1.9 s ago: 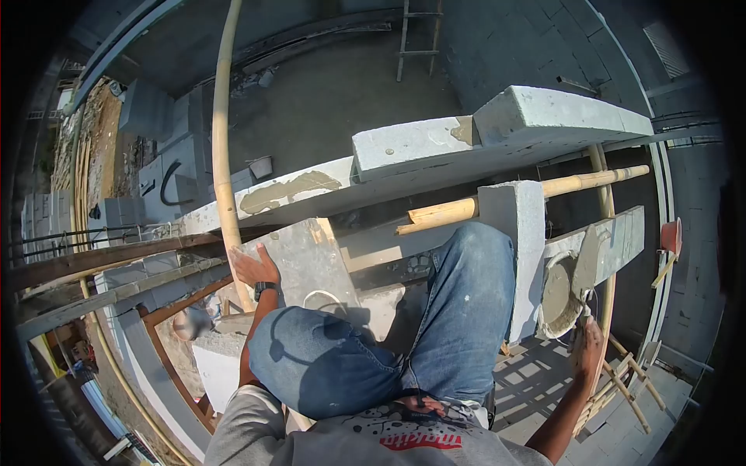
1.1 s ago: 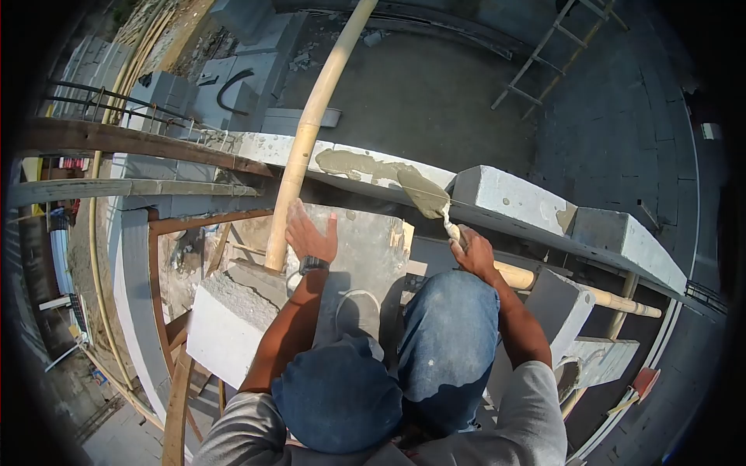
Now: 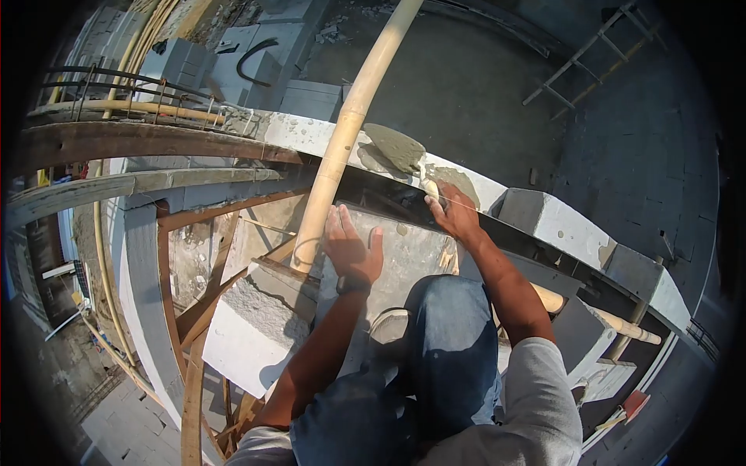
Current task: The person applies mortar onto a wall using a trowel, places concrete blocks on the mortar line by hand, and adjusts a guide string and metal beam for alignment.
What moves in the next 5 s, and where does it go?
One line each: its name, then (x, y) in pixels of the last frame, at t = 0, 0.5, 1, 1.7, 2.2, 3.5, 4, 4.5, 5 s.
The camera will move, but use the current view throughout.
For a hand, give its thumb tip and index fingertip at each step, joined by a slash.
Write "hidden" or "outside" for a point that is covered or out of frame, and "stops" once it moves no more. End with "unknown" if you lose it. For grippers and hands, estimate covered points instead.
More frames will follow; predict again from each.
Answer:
steel trowel with pale handle: (403, 156) (433, 185) (473, 210) (483, 211) (489, 220) (463, 181) (454, 201) (452, 197) (451, 207)
right hand: (428, 201)/(437, 184) (450, 216)/(458, 205) (475, 247)/(482, 247) (481, 246)/(477, 255) (487, 251)/(477, 258) (473, 212)/(473, 222) (470, 232)/(467, 239) (462, 233)/(468, 236) (465, 242)/(471, 245)

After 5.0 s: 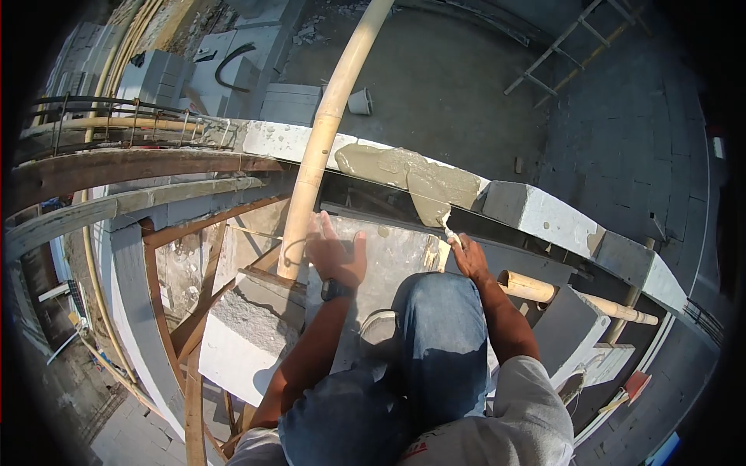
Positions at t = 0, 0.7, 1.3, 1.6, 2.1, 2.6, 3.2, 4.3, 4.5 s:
steel trowel with pale handle: (434, 204) (369, 198) (435, 188) (422, 185) (417, 174) (414, 184) (468, 230) (557, 405) (562, 421)
left hand: (359, 235)/(321, 214) (358, 235)/(320, 213) (359, 236)/(322, 215) (360, 237)/(323, 216) (360, 236)/(322, 214) (359, 237)/(321, 215) (361, 234)/(324, 214) (407, 260)/(379, 229) (378, 255)/(344, 228)
right hand: (449, 239)/(456, 241) (402, 227)/(406, 217) (456, 235)/(462, 217) (455, 226)/(455, 211) (431, 220)/(437, 210) (434, 216)/(439, 217) (471, 267)/(469, 274) (551, 419)/(552, 422) (545, 445)/(547, 448)

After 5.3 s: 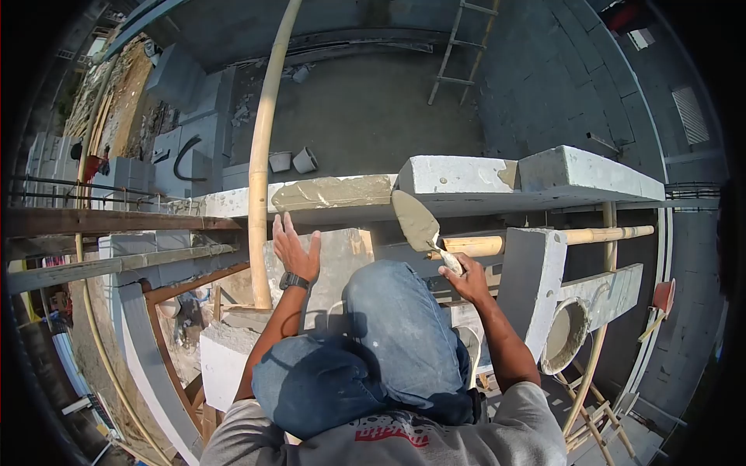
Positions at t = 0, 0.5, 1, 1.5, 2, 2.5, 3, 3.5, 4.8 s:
steel trowel with pale handle: (423, 230) (404, 210) (428, 225) (434, 185) (409, 172) (390, 177) (388, 163) (382, 182) (577, 352)
left hand: (316, 235)/(284, 215) (315, 263)/(288, 237) (315, 262)/(287, 236) (311, 261)/(286, 236) (309, 260)/(286, 236) (306, 259)/(283, 236) (307, 260)/(285, 236) (304, 259)/(284, 237) (312, 257)/(292, 237)
right hand: (441, 269)/(449, 258) (412, 234)/(412, 244) (449, 261)/(442, 267) (466, 205)/(456, 218) (449, 177)/(451, 171) (421, 173)/(433, 191) (430, 165)/(430, 149) (379, 170)/(379, 165) (595, 363)/(597, 360)

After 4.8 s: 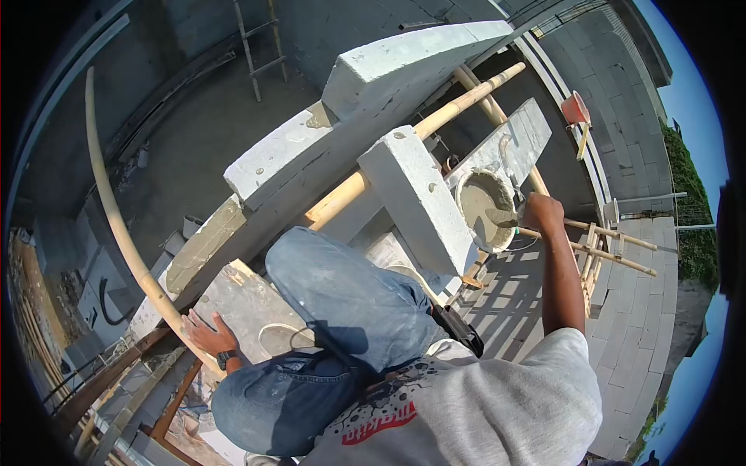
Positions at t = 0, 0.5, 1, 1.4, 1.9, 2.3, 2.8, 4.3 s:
light grey concrete block: (420, 200) (416, 202) (397, 196) (167, 218) (147, 259) (176, 261) (183, 262) (190, 249)
left hand: (213, 314)/(188, 310) (219, 313)/(189, 310) (209, 313)/(183, 313) (204, 316)/(183, 317) (198, 321)/(182, 320) unknown
right hand: (532, 215)/(533, 211) (409, 206)/(442, 164) (397, 225)/(405, 157) (177, 268)/(107, 193) (145, 275)/(101, 264) (176, 272)/(134, 265) (182, 274)/(139, 268) (236, 215)/(198, 193)

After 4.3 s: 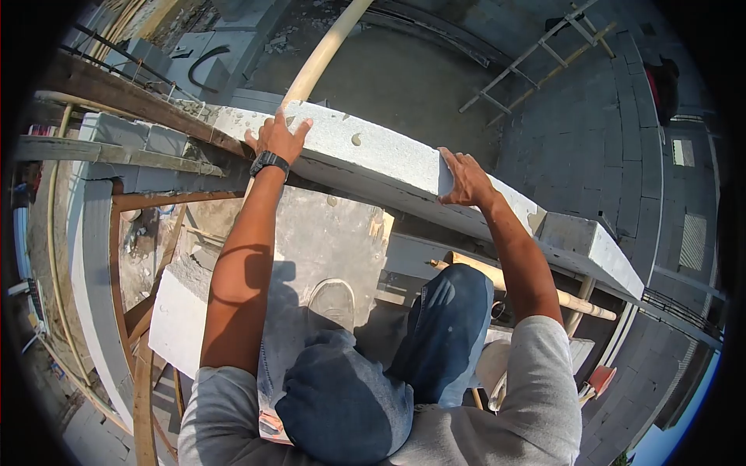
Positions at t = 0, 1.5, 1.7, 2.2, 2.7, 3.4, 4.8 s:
right hand: (446, 203)/(445, 150) (446, 202)/(445, 151) (447, 201)/(445, 152) (446, 202)/(445, 150) (445, 200)/(444, 149) (444, 202)/(443, 148) (436, 112)/(448, 97)

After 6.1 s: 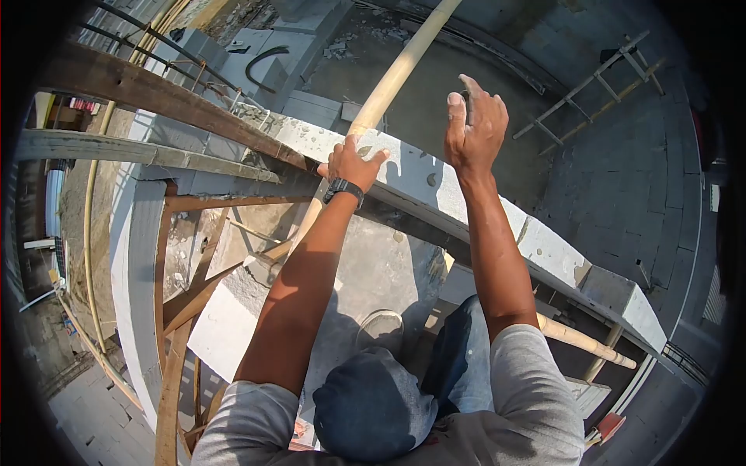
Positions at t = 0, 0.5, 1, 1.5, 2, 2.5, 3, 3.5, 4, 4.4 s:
thin guide string: hidden hidden hidden (289, 154) (251, 140) (230, 125) (227, 124) (227, 121) (224, 117) (226, 111)
left hand: (388, 154)/(353, 138) (384, 155)/(353, 139) (365, 152)/(345, 141) (287, 154)/(268, 151) (252, 144)/(244, 131) (225, 128)/(219, 126) (232, 115)/(231, 124) (242, 116)/(220, 125) (233, 118)/(224, 118) (235, 114)/(226, 115)
right hand: (444, 100)/(457, 84) (433, 119)/(440, 101) (434, 154)/(444, 156) stops

